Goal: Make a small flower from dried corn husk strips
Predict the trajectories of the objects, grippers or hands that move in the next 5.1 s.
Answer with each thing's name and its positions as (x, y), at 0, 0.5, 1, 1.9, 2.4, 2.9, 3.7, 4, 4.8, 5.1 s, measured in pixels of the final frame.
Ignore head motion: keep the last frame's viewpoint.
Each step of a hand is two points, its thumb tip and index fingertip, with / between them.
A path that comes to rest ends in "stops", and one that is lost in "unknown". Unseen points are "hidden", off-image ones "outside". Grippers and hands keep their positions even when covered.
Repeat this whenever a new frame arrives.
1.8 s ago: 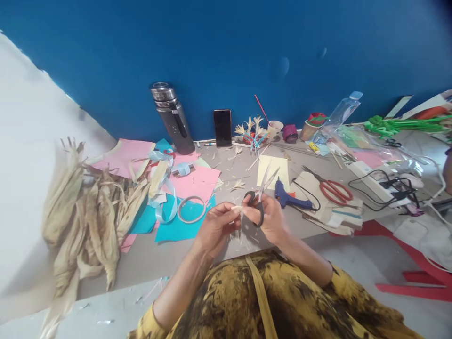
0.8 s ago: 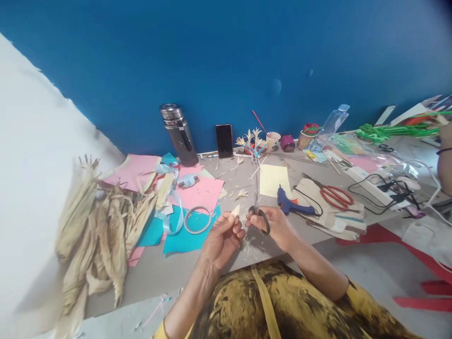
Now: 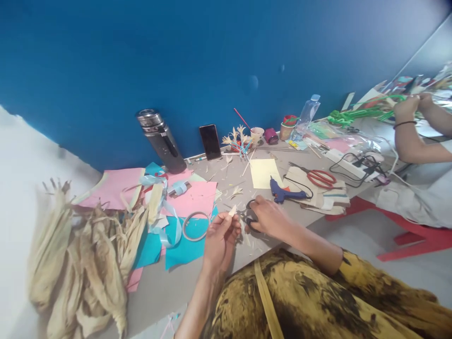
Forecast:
black-handled scissors: (245, 216) (249, 221) (259, 221) (259, 221) (259, 221) (254, 220) (249, 218) (248, 220) (249, 211) (258, 221)
small corn husk petal: (232, 212) (237, 212) (249, 215) (255, 214) (251, 213) (253, 211) (238, 206) (230, 212) (243, 218) (237, 223)
left hand: (233, 215)/(231, 221) (239, 216)/(235, 220) (253, 215)/(251, 221) (254, 215)/(253, 222) (250, 212)/(250, 219) (253, 206)/(254, 216) (238, 210)/(235, 216) (229, 215)/(225, 223) (241, 218)/(240, 223) (235, 221)/(233, 226)
right hand: (252, 222)/(254, 214) (252, 221)/(251, 218) (249, 215)/(252, 211) (261, 202)/(256, 207) (255, 210)/(256, 205) (255, 209)/(258, 206) (253, 225)/(254, 221) (253, 217)/(252, 213) (255, 213)/(249, 217) (267, 238)/(261, 234)

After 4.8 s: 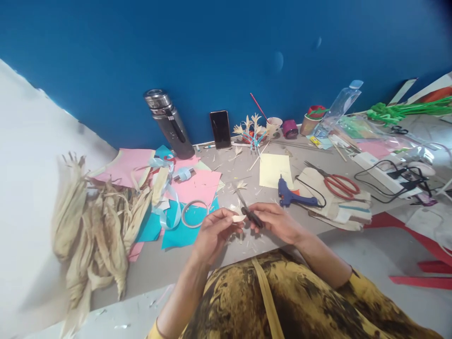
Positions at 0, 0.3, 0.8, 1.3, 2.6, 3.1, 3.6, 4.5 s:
black-handled scissors: (246, 211) (255, 223) (254, 234) (253, 232) (250, 221) stops
small corn husk petal: (238, 218) (231, 222) (233, 222) (230, 222) (249, 205) (262, 206) (260, 205) (246, 201)
small corn husk flower: (240, 186) (240, 186) (240, 186) (240, 186) (240, 186) (240, 186) (238, 173) (231, 196)
left hand: (236, 218)/(235, 223) (229, 220)/(227, 224) (230, 220)/(225, 225) (229, 221)/(224, 224) (247, 206)/(245, 212) (229, 191)/(231, 193) (238, 184)/(233, 181) (239, 205)/(231, 204)
right hand: (253, 214)/(246, 216) (260, 242)/(256, 236) (260, 253)/(263, 248) (257, 248)/(265, 246) (253, 204)/(250, 199) (265, 205)/(266, 204) (263, 203)/(263, 202) (247, 200)/(253, 198)

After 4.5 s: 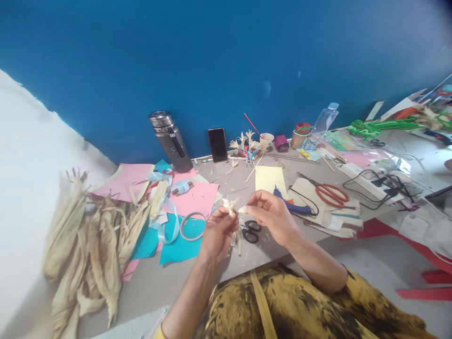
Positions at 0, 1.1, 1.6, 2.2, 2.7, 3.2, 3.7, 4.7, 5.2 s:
small corn husk petal: (243, 210) (242, 218) (242, 215) (242, 216) (243, 220) (243, 221) (242, 224) (248, 224) (248, 222)
small corn husk flower: (229, 206) (225, 211) (234, 221) (236, 224) (238, 230) (239, 233) (240, 236) (241, 230) (241, 227)
left hand: (237, 214)/(229, 214) (232, 217)/(230, 216) (240, 225)/(233, 224) (242, 226)/(234, 227) (241, 229)/(237, 229) (240, 231)/(238, 232) (242, 235)/(240, 234) (240, 229)/(239, 234) (238, 229)/(241, 231)
right hand: (245, 208)/(250, 207) (245, 217)/(247, 214) (245, 220)/(245, 215) (246, 221)/(244, 218) (249, 225)/(243, 215) (248, 229)/(243, 218) (246, 231)/(239, 219) (251, 233)/(239, 208) (249, 228)/(240, 208)

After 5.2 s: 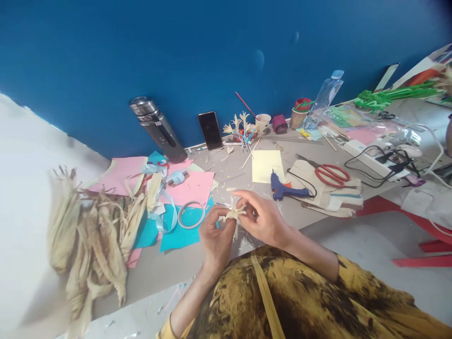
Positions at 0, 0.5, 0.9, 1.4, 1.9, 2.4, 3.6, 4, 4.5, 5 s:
small corn husk petal: (241, 209) (242, 210) (244, 207) (245, 212) (253, 209) (260, 200) (248, 179) (259, 175) (261, 177) (261, 179)
small corn husk flower: (234, 214) (236, 215) (239, 216) (247, 228) (250, 230) (239, 209) hidden hidden hidden hidden
blue hot glue gun: (280, 189) (280, 189) (280, 189) (280, 189) (280, 189) (280, 189) (290, 179) (296, 197) stops
left hand: (231, 216)/(234, 218) (237, 217)/(234, 215) (233, 218)/(234, 218) (244, 231)/(242, 229) (243, 229)/(243, 229) (233, 209)/(237, 209) (245, 180)/(241, 180) (256, 174)/(250, 176) (262, 175)/(254, 179) (262, 177)/(254, 180)
right hand: (242, 214)/(232, 196) (244, 218)/(235, 197) (245, 217)/(237, 197) (244, 221)/(239, 208) (250, 216)/(248, 205) (261, 202)/(258, 196) (296, 190)/(289, 180) (288, 209)/(292, 203) (286, 213)/(292, 207) (285, 210)/(295, 208)

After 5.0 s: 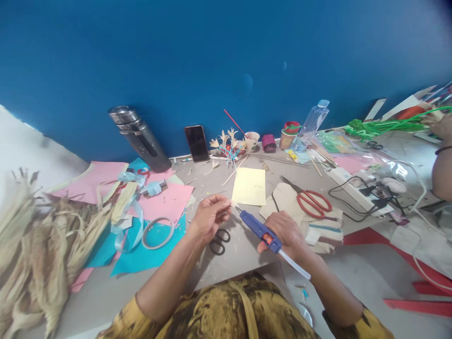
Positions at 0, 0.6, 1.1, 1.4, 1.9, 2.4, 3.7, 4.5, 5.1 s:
small corn husk petal: (233, 204) (224, 204) (214, 224) (201, 228) (243, 220) (242, 219) (204, 222) (217, 220) (211, 225)
small corn husk flower: hidden hidden hidden hidden (210, 223) (209, 208) (187, 244) (192, 247) (177, 251)
blue hot glue gun: (261, 232) (261, 217) (242, 217) stops
left hand: (233, 202)/(227, 204) (223, 203)/(217, 205) (212, 225)/(210, 228) (197, 223)/(200, 226) (201, 226)/(203, 230) (205, 213)/(204, 216) (187, 238)/(190, 240) (195, 243)/(196, 245) (189, 249)/(187, 245)
right hand: (254, 242)/(268, 240) (274, 225)/(266, 216) (228, 224)/(226, 224) (212, 229)/(215, 233) (245, 218)/(246, 221) (244, 218)/(246, 222) (206, 223)/(210, 225) (217, 221)/(218, 224) (212, 225)/(215, 228)

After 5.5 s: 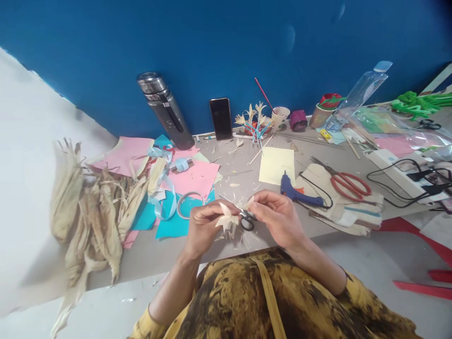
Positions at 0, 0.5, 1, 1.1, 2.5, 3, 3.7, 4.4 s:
small corn husk petal: (248, 203) (247, 208) (249, 213) (250, 213) (241, 219) (237, 219) hidden hidden
small corn husk flower: (227, 219) (239, 220) (249, 224) (248, 224) (239, 229) (234, 229) (232, 220) (234, 216)
left hand: (234, 218)/(235, 217) (234, 214)/(241, 216) (240, 218)/(249, 218) (240, 217)/(249, 218) (236, 225)/(237, 224) (235, 225)/(235, 225) (226, 215)/(230, 218) (234, 220)/(231, 218)
right hand: (250, 205)/(251, 207) (252, 210)/(252, 212) (253, 213)/(254, 215) (252, 213)/(253, 216) (241, 224)/(242, 227) (238, 224)/(237, 225) (238, 222)/(237, 215) (242, 219)/(239, 219)

